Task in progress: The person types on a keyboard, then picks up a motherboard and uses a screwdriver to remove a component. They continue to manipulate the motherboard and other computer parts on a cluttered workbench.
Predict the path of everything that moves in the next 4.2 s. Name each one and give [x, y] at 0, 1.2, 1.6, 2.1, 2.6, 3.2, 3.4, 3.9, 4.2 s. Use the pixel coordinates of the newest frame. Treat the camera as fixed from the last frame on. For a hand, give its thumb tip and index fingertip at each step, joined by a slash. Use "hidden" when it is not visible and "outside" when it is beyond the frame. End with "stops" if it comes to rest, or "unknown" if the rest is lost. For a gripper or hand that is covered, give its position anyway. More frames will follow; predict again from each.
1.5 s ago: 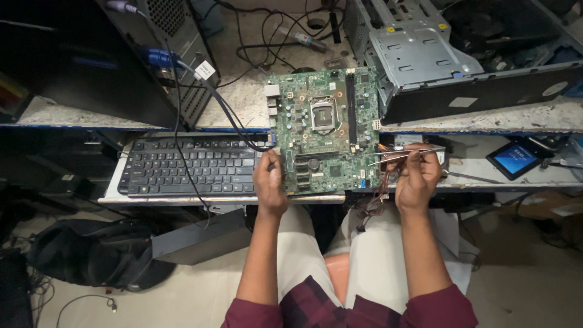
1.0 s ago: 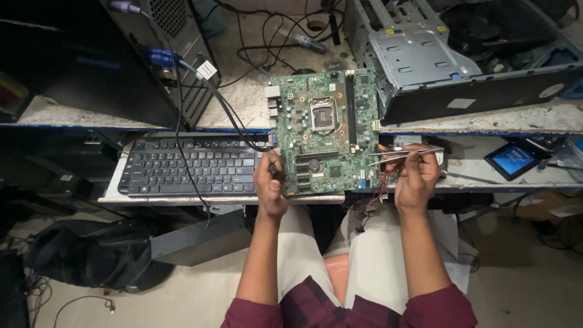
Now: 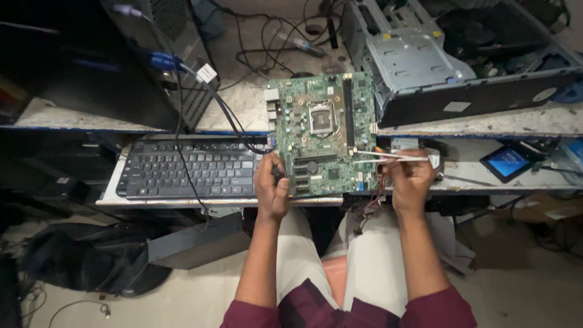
green motherboard: [323, 136] [323, 136] [317, 136] [389, 89] [394, 82] [397, 74] stops
metal tweezers: [394, 158] [423, 170] [399, 175] [490, 150] [477, 122] [335, 202] [279, 194] hidden hidden
small black-handled screwdriver: [276, 172] [268, 172] [262, 178] [327, 118] [312, 88] [168, 203] hidden hidden hidden
left hand: [286, 178]/[280, 171] [279, 164]/[269, 165] [275, 169]/[262, 171] [343, 113]/[324, 108] [326, 95]/[302, 65] [182, 192]/[167, 189] [148, 173]/[112, 161] [159, 171]/[115, 153] [159, 172]/[120, 153]
right hand: [391, 159]/[399, 156] [415, 167]/[416, 157] [390, 174]/[386, 169] [398, 150]/[468, 124] [431, 122]/[466, 119] [321, 201]/[325, 180] [266, 180]/[265, 176] [246, 202]/[253, 168] [247, 202]/[256, 164]

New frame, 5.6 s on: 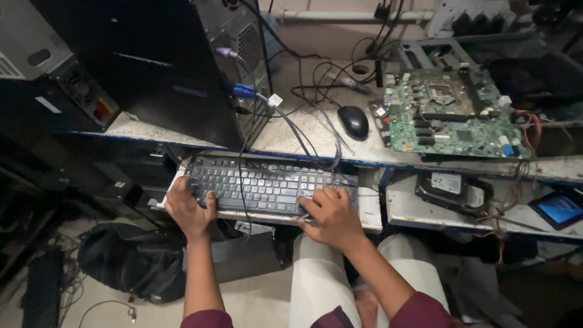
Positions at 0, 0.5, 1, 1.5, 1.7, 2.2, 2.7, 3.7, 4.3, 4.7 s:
green motherboard: [451, 113] [451, 113] [445, 135] [369, 193] [376, 191] [371, 185] stops
metal tweezers: hidden hidden hidden hidden hidden [439, 243] [405, 233] [421, 235] [450, 260] [406, 289]
small black-handled screwdriver: hidden hidden hidden [313, 237] [319, 228] [320, 225] [318, 225] [318, 224] stops
left hand: [216, 183]/[185, 166] [232, 204]/[220, 200] [370, 231]/[365, 224] [335, 222]/[342, 214] [339, 212]/[341, 207] [335, 209]/[342, 211] [333, 207]/[339, 207] stops
right hand: [297, 221]/[301, 200] [448, 171]/[421, 175] [440, 180]/[452, 174] [379, 247]/[381, 244] [383, 254]/[381, 256] [441, 239]/[401, 226] [383, 228]/[385, 219] [393, 226]/[394, 220] [432, 245]/[429, 225] [377, 269]/[379, 266]

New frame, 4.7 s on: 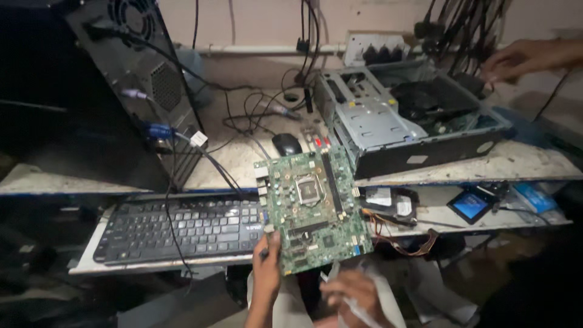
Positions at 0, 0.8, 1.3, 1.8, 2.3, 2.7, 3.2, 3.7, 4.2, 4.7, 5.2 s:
metal tweezers: [355, 308] [344, 267] [338, 244] [358, 249] [357, 250] [396, 243] [392, 261] [380, 274] [344, 283] [350, 272] [374, 223]
small black-handled screwdriver: [264, 252] hidden hidden [265, 256] [264, 261] [261, 263] [256, 263] [257, 261] [259, 261] [262, 264] [264, 269]
right hand: [326, 293]/[328, 289] [325, 259]/[323, 245] [319, 239]/[318, 224] [332, 242]/[327, 229] [333, 240]/[331, 232] [381, 227]/[381, 217] [377, 245]/[378, 236] [360, 258]/[370, 241] [331, 285]/[337, 271] [330, 256]/[331, 249] [352, 215]/[357, 204]

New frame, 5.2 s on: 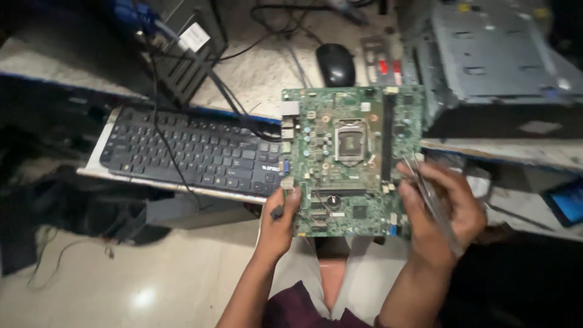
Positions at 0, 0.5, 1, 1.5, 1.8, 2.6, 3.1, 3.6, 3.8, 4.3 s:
green motherboard: [351, 162] [355, 160] [356, 150] [357, 151] [355, 151] [355, 151] [353, 152] [351, 155] stops
metal tweezers: [432, 206] [410, 228] [405, 232] [372, 227] [377, 234] [372, 231] [388, 215] [426, 197] [494, 187] [484, 97]
left hand: [296, 191]/[304, 191] [291, 193]/[300, 190] [295, 186]/[302, 185] [294, 186]/[303, 185] [295, 185]/[304, 185] [295, 185]/[304, 181] [294, 184]/[302, 187] [296, 182]/[304, 181] stops
right hand: [403, 186]/[415, 173] [374, 211]/[385, 197] [359, 211]/[379, 217] [341, 209]/[358, 217] [340, 212]/[359, 220] [340, 212]/[356, 219] [365, 200]/[376, 205] [410, 189]/[421, 178] [458, 169]/[471, 159] [460, 97]/[460, 82]

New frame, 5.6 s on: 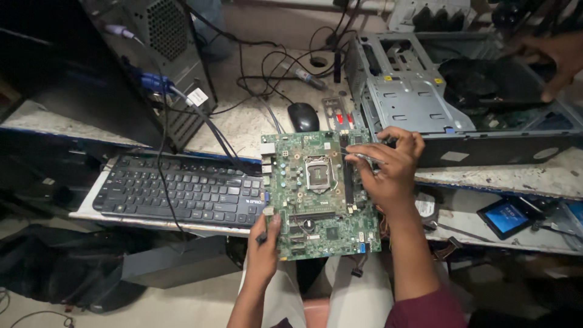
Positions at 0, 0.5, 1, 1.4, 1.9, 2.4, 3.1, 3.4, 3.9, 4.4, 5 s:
metal tweezers: [366, 157] [371, 158] [371, 159] [369, 159] [362, 151] [372, 149] [365, 155] [364, 157] [369, 149] [369, 164] [369, 173]
right hand: [344, 157]/[347, 150] [344, 155]/[348, 148] [346, 156]/[350, 150] [343, 158]/[348, 151] [341, 154]/[347, 147] [349, 154]/[358, 148] [340, 157]/[347, 148] [338, 159]/[347, 150] [342, 156]/[352, 149] [350, 176]/[357, 159] [348, 186]/[355, 167]

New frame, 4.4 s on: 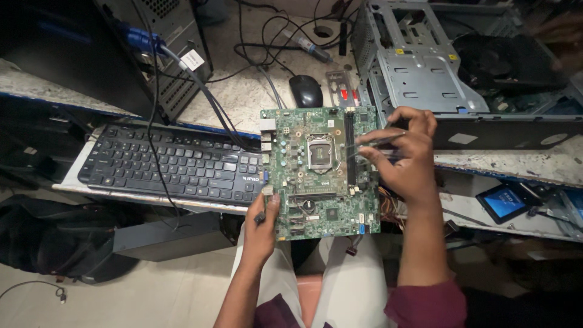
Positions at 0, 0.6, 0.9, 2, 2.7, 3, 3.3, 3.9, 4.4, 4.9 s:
metal tweezers: [375, 144] [375, 154] [371, 150] [365, 128] [376, 130] [374, 133] [362, 125] [367, 128] [373, 130] [363, 123]
right hand: [354, 155]/[363, 138] [351, 166]/[360, 147] [349, 159]/[361, 142] [345, 132]/[362, 122] [357, 130]/[373, 129] [355, 132]/[371, 131] [345, 126]/[362, 120] [350, 129]/[366, 125] [355, 129]/[372, 128] [348, 124]/[362, 122]

